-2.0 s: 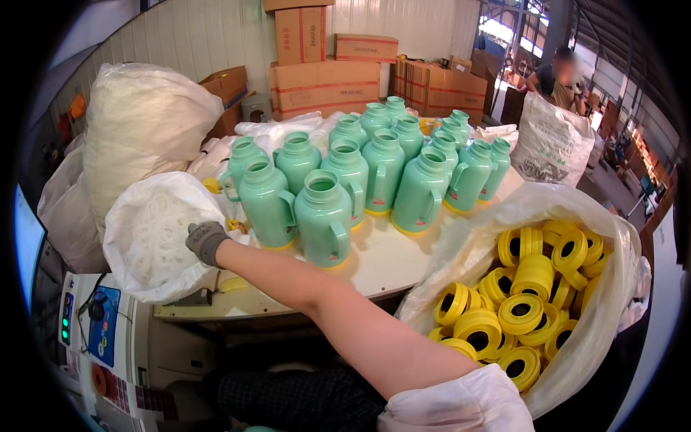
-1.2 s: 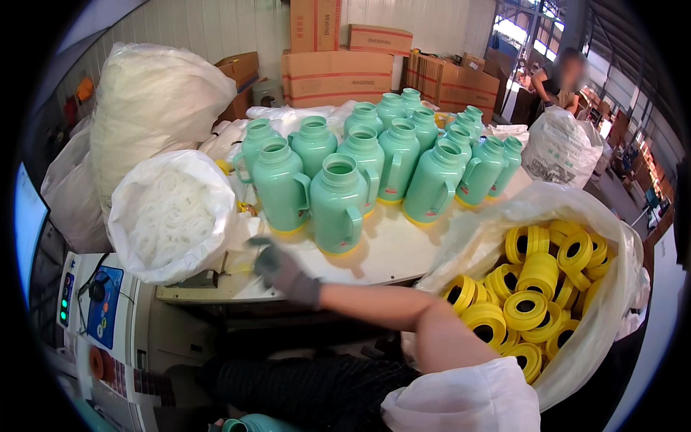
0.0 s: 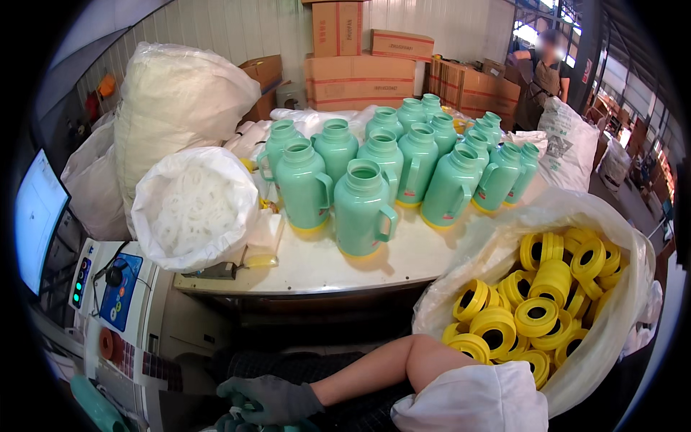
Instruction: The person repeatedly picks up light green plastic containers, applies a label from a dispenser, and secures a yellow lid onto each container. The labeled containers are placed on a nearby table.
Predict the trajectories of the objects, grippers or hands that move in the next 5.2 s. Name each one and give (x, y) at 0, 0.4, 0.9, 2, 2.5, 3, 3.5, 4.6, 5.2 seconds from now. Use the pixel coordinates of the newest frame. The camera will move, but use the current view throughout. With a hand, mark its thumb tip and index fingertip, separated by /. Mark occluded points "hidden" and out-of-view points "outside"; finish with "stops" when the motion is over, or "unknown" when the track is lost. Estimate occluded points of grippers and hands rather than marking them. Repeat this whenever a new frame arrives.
light green plastic jug: (254, 426) (258, 428) (247, 427) (281, 430) (234, 359) (216, 374) (233, 352) stops
left hand: (272, 424)/(246, 419) (270, 430)/outside (247, 418)/(232, 408) (271, 413)/(260, 407) (188, 383)/(178, 386) unknown
right hand: (241, 414)/(225, 396) outside/(255, 428) outside/(254, 418) (321, 387)/(311, 368) (297, 371)/(284, 315) (272, 378)/(259, 329) (294, 371)/(291, 316) (288, 377)/(281, 322) (291, 375)/(285, 321)

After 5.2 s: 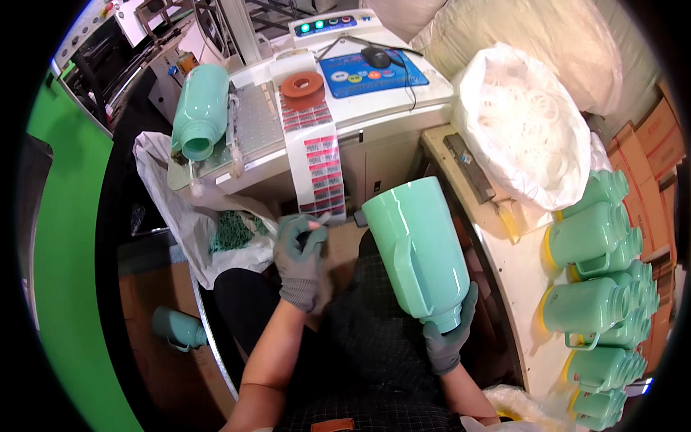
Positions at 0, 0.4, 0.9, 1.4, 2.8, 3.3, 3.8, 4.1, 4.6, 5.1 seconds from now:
light green plastic jug: (419, 254) (420, 256) (428, 246) (367, 122) (200, 108) stops
light green plastic jug: (201, 110) (201, 110) (201, 110) (156, 178) (317, 339) (339, 333) (336, 345) (330, 341) (326, 339) (336, 321)
red and white barcode label: (321, 220) (383, 236) (410, 212) (315, 92) hidden hidden hidden hidden hidden hidden
left hand: (321, 226)/(317, 222) (369, 235)/(371, 227) (265, 205)/(240, 184) (190, 220)/(141, 193) (278, 339)/(270, 277) (322, 327)/(314, 275) (328, 338)/(316, 284) (317, 331)/(305, 281) (310, 331)/(300, 277) (303, 284)/(314, 241)
right hand: (424, 324)/(472, 286) (418, 327)/(470, 287) (445, 311)/(483, 270) (398, 199)/(449, 137) (416, 273)/(435, 244) (422, 222)/(461, 174) (363, 113)/(376, 68) (390, 281)/(398, 262) (386, 286)/(394, 271) (482, 363)/(490, 362)

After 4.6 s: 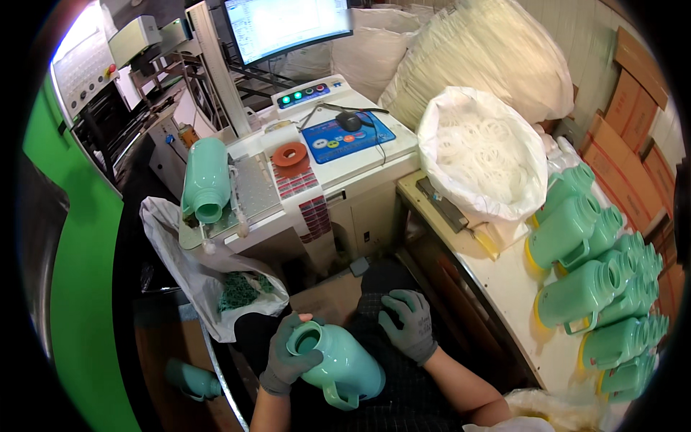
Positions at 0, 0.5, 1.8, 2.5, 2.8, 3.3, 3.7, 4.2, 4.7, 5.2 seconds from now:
light green plastic jug: (337, 363) (349, 354) (343, 359) (337, 366) (339, 365) (347, 364) (335, 367) (333, 368) (314, 363) (331, 335)
yellow round lid: hidden hidden (568, 421) (468, 365) (465, 364) (435, 85) (427, 276) (437, 312) (434, 318) (435, 320)
left hand: (322, 358)/(309, 316) (312, 318)/(318, 284) (336, 346)/(330, 306) (325, 358)/(314, 319) (325, 357)/(316, 320) (321, 355)/(311, 316) (308, 361)/(298, 328) (304, 356)/(289, 329) (260, 347)/(256, 334) (255, 337)/(270, 338)
right hand: (385, 316)/(389, 301) (487, 367)/(494, 365) (579, 424)/(585, 423) (485, 367)/(484, 349) (477, 354)/(472, 343) (460, 72)/(443, 71) (435, 263)/(428, 251) (451, 302)/(440, 294) (451, 311)/(441, 299) (450, 315)/(442, 301)

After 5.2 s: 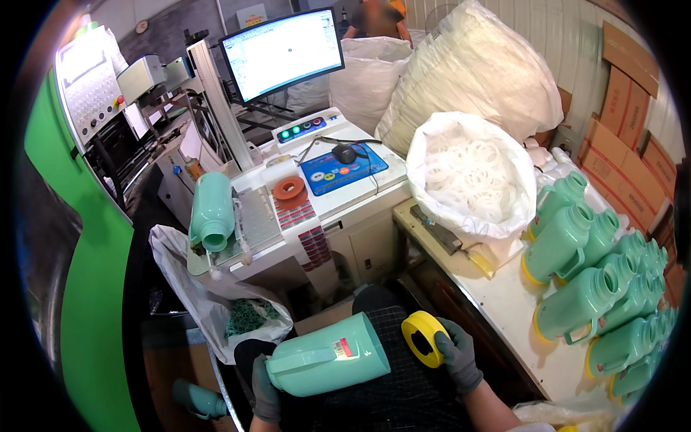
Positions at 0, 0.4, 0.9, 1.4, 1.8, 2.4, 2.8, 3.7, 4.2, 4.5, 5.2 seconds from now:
light green plastic jug: (328, 356) (340, 359) (355, 354) (339, 354) (340, 351) (345, 340) (360, 354) (369, 348) (403, 352) (553, 301) (546, 279)
yellow round lid: (425, 339) (429, 339) (432, 308) (384, 331) (389, 329) (410, 319) (435, 342) (430, 334) (463, 338) (512, 331) (510, 317)
left hand: (255, 358)/(270, 359) (268, 359)/(283, 358) (282, 360)/(297, 353) (291, 352)/(311, 337) (280, 351)/(294, 332) (267, 346)/(274, 336) (271, 346)/(281, 334) (273, 346)/(289, 333) (353, 353)/(331, 308) (384, 361)/(383, 323) (233, 400)/(225, 405)
right hand: (439, 333)/(433, 321) (441, 332)/(439, 320) (437, 314)/(440, 296) (380, 377)/(382, 335) (382, 371)/(389, 334) (418, 350)/(416, 317) (487, 289)/(451, 255) (478, 342)/(462, 291) (406, 386)/(429, 370) (532, 323)/(545, 324) (401, 356)/(398, 343)

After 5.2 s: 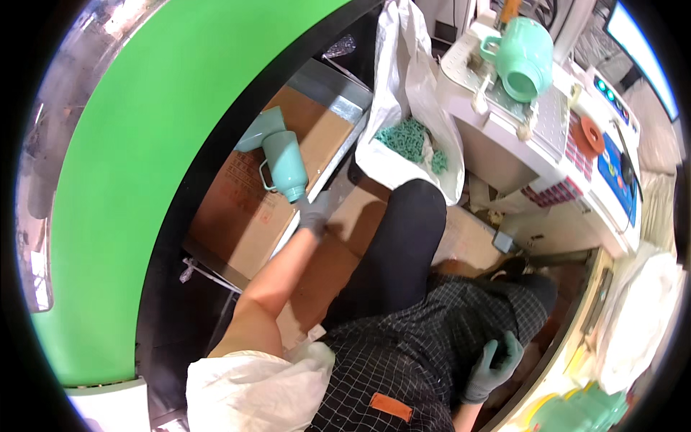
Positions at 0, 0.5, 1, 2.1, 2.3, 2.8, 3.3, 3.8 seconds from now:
light green plastic jug: (284, 165) (283, 163) (413, 187) (482, 339) (474, 335) (473, 330) (504, 311) (514, 339)
left hand: (317, 194)/(302, 190) (273, 173)/(272, 181) (361, 214)/(353, 192) (458, 395)/(508, 368) (461, 391)/(512, 364) (451, 376)/(501, 339) (460, 331)/(507, 284) (493, 355)/(521, 321)
right hand: (496, 347)/(508, 337) (472, 320)/(483, 313) (440, 282)/(484, 244) (464, 378)/(467, 361) (462, 376)/(467, 360) (523, 231)/(547, 204) (533, 299)/(527, 310) (623, 334)/(625, 333)

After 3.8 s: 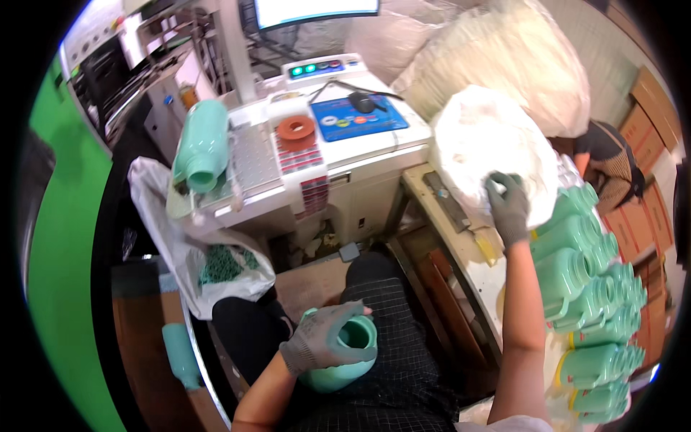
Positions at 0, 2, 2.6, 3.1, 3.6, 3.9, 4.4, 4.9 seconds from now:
light green plastic jug: (338, 351) (321, 368) (349, 368) (413, 293) (407, 287) (402, 292) (395, 303) (391, 303)
strip of barcode labels: (308, 189) (308, 189) (308, 189) (308, 189) (307, 205) (310, 202) (302, 197) (302, 197)
left hand: (370, 357)/(365, 316) (308, 338)/(310, 321) (342, 339)/(338, 309) (299, 241)/(285, 232) (303, 249)/(288, 234) (304, 249)/(298, 240) (351, 287)/(353, 286) (311, 290)/(290, 287)
right hand: (486, 193)/(488, 188) (311, 368)/(319, 351) (367, 382)/(382, 363) (474, 332)/(474, 301) (437, 343)/(465, 308) (427, 349)/(457, 312) (407, 361)/(446, 321) (409, 361)/(447, 320)

